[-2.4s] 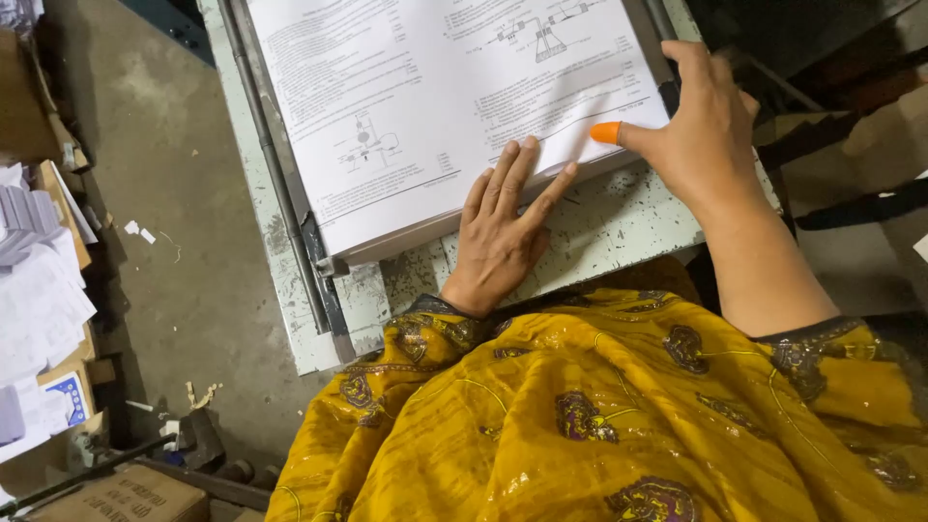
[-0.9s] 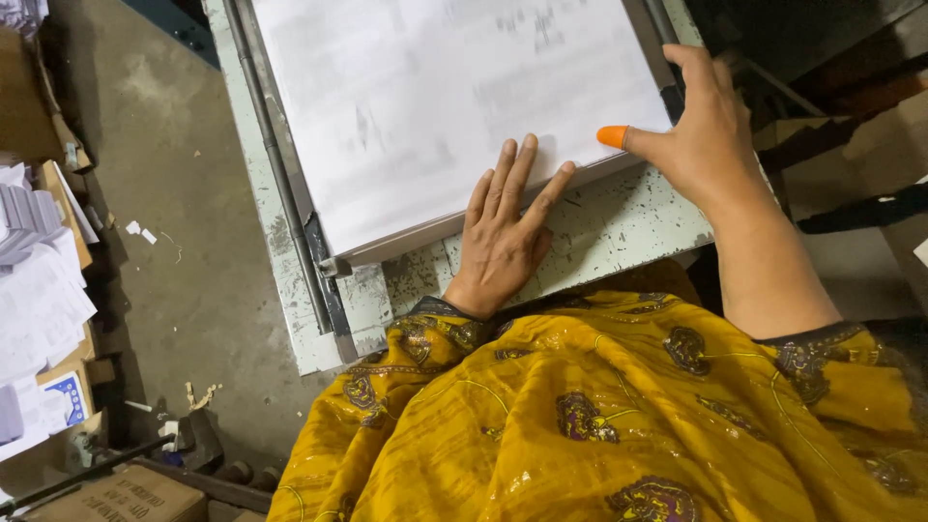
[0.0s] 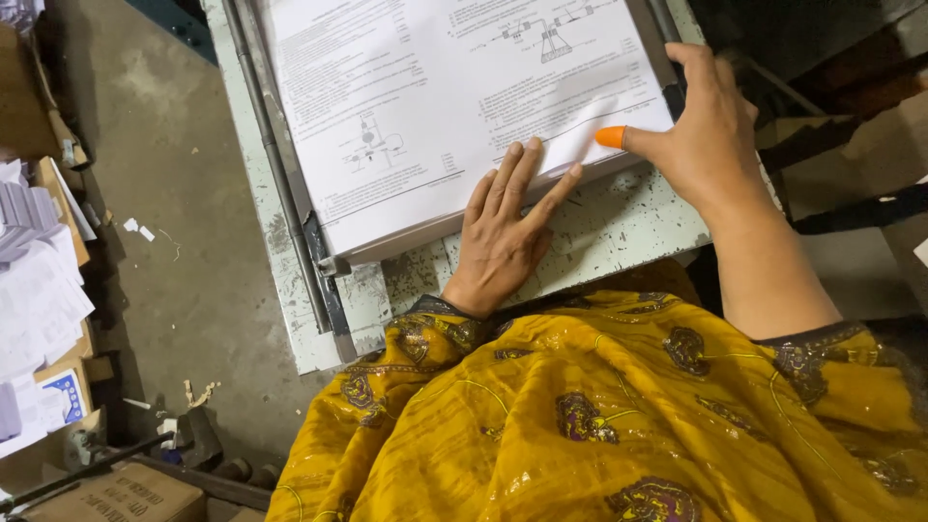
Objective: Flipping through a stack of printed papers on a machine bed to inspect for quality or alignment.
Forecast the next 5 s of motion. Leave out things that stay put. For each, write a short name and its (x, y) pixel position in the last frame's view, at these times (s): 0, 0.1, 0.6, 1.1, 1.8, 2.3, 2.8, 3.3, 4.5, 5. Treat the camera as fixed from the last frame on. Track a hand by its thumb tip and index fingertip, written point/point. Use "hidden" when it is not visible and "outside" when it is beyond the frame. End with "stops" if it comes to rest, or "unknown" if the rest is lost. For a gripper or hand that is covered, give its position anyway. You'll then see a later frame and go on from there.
left hand: (530, 216)/(574, 171) (529, 219)/(570, 170) (527, 217)/(575, 169) (530, 215)/(573, 170) (525, 212)/(576, 169) (527, 220)/(573, 165) (526, 209)/(573, 162) (533, 198)/(569, 162) (519, 199)/(573, 161) (518, 201)/(572, 160)

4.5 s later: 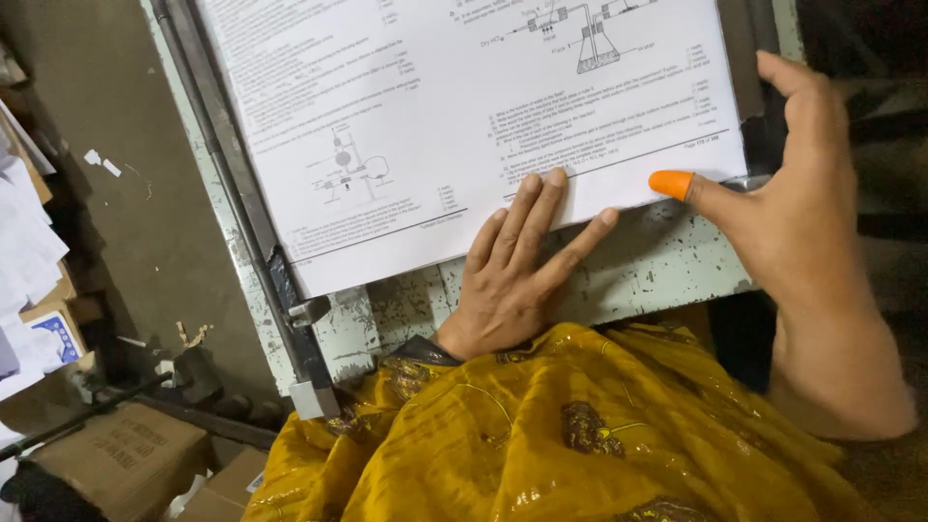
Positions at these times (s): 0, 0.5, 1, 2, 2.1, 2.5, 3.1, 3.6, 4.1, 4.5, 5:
stack of printed paper sheets: (464, 110) (463, 111) (465, 112) (461, 115) (458, 116) (463, 117) (463, 117) (463, 119) (477, 86) (483, 100) (475, 104)
left hand: (534, 251)/(607, 215) (532, 250)/(606, 213) (552, 253)/(601, 219) (556, 253)/(600, 220) (544, 251)/(602, 218) (560, 257)/(607, 223) (553, 261)/(607, 224) (563, 262)/(605, 222) (562, 267)/(611, 227) (558, 261)/(609, 232) (553, 269)/(607, 235)
right hand: (665, 177)/(766, 60) (665, 178)/(768, 67) (665, 178)/(766, 66) (657, 181)/(765, 74) (670, 183)/(772, 65) (670, 183)/(766, 73) (659, 183)/(770, 66) (667, 185)/(770, 65) (678, 185)/(778, 64) (674, 186)/(776, 74) (681, 188)/(774, 77)

